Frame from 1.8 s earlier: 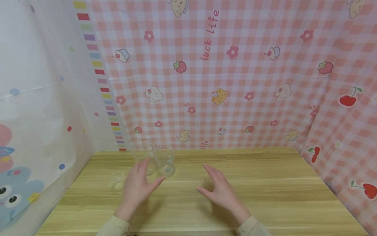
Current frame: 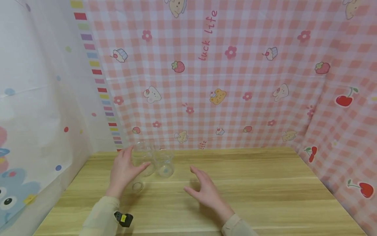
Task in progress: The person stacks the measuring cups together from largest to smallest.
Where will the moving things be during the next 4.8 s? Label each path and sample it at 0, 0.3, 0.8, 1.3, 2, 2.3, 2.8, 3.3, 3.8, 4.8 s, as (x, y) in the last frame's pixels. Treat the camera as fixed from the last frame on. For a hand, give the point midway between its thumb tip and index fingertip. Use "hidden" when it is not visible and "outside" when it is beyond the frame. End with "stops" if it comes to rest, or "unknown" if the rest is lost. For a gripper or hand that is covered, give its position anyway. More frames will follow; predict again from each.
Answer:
large clear measuring cup: (144, 159) (144, 159) (144, 159) (144, 159) (144, 159) (145, 158) (144, 156) (141, 152) (141, 144) (162, 160)
left hand: (143, 152) (143, 151) (144, 149) (146, 147) (147, 147) (148, 147) (145, 145) (141, 137) (140, 132) (164, 147)
right hand: (187, 174) (185, 174) (183, 174) (181, 174) (178, 173) (178, 172) (177, 170) (175, 167) (173, 163) (174, 161)

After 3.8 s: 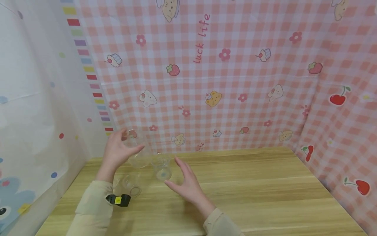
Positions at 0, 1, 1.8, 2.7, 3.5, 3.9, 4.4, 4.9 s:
large clear measuring cup: (137, 148) (158, 163) (181, 171) (192, 177) (194, 180) stops
left hand: (136, 136) (161, 150) (181, 157) (191, 163) (193, 169) stops
right hand: (170, 166) (171, 165) (182, 166) (192, 169) (194, 174) stops

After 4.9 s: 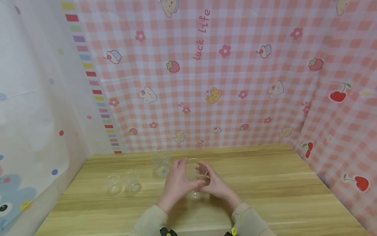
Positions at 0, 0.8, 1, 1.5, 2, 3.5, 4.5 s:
left hand: (194, 167) (188, 169) (186, 171) (178, 170) (172, 166) (160, 152) (168, 154)

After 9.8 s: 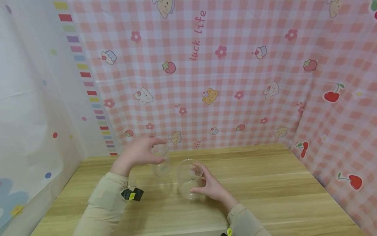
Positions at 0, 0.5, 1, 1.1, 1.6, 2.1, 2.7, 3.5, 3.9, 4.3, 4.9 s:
medium clear measuring cup: (160, 160) (162, 159) (165, 157) (166, 157) (171, 156) (176, 155) (181, 156) (187, 161) (188, 164) (189, 167) (190, 172)
left hand: (166, 149) (167, 147) (170, 146) (170, 146) (177, 144) (181, 145) (185, 145) (190, 151) (192, 153) (193, 156) (194, 161)

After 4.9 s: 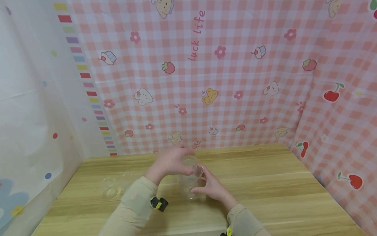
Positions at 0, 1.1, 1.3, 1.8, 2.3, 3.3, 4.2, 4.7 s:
medium clear measuring cup: (190, 172) (191, 176) (191, 177) (192, 179) stops
left hand: (194, 161) (196, 167) stops

